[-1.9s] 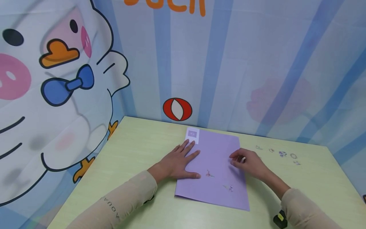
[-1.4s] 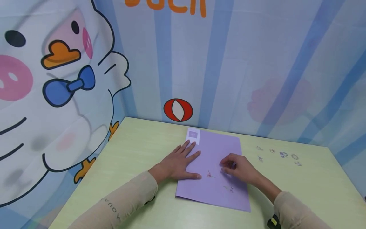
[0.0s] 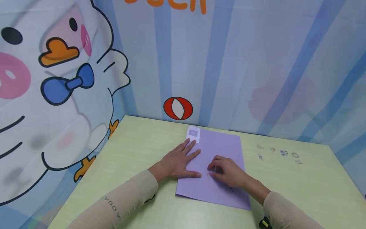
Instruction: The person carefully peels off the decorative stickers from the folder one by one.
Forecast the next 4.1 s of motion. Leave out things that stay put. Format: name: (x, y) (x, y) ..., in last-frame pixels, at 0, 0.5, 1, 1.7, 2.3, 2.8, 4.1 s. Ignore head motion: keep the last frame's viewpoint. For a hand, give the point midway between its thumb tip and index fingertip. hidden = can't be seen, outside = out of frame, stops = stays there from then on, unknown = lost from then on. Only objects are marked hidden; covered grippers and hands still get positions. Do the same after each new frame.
pink flower sprig sticker: (210, 174) (210, 173) (210, 174) (213, 171) (216, 168) (219, 163) (260, 148)
right hand: (206, 167) (207, 168) (208, 168) (211, 166) (214, 163) (219, 159) (256, 146)

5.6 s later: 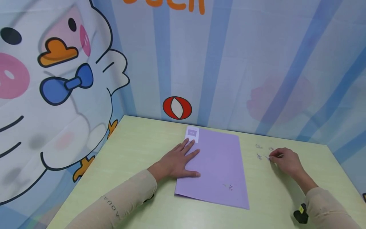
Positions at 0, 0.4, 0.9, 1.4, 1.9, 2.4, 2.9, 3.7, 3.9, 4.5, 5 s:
right hand: (263, 154) (264, 150) (251, 147) (236, 155) (232, 160) (227, 169) (225, 176) (226, 182) stops

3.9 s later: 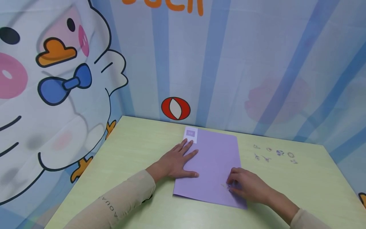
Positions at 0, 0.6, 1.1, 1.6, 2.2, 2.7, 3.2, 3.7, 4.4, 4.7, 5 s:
lilac flower sprig sticker: (226, 186) (226, 186) (227, 185) (227, 186) (229, 180) (231, 172) (236, 161) (245, 153) (264, 148) (270, 149) (274, 151)
right hand: (224, 182) (225, 183) (225, 180) (227, 180) (228, 173) (228, 164) (234, 156) (242, 150) (260, 145) (265, 146) (268, 148)

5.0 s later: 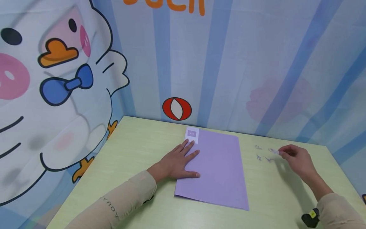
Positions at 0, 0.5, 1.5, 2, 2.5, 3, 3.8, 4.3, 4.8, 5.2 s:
lilac flower sprig sticker: (276, 152) (279, 156) (281, 161) stops
right hand: (271, 148) (275, 152) (276, 156) (277, 153) (266, 146) (243, 147) (201, 167) (185, 179) (186, 185) (188, 186)

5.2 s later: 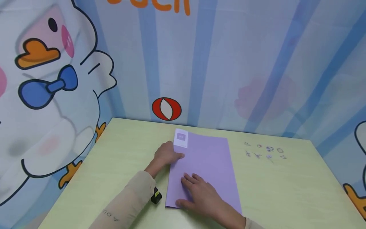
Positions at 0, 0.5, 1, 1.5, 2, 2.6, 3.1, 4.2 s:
purple folder: (202, 171) (202, 166) (202, 159) (204, 144) (208, 139) (223, 126) (220, 124) (206, 147)
left hand: (178, 149) (176, 146) (176, 142) (188, 143) (203, 148) (218, 150) (216, 147) (173, 138)
right hand: (180, 185) (180, 180) (184, 168) (191, 165) (201, 165) (206, 162) (225, 156) (233, 142)

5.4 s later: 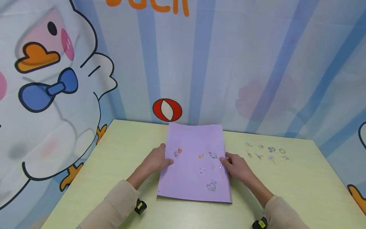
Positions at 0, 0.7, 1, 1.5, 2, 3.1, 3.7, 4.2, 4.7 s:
left hand: (169, 150) (170, 157) (170, 158) (176, 154) (205, 154) unknown
right hand: (219, 153) (217, 161) (217, 161) (216, 154) (210, 154) stops

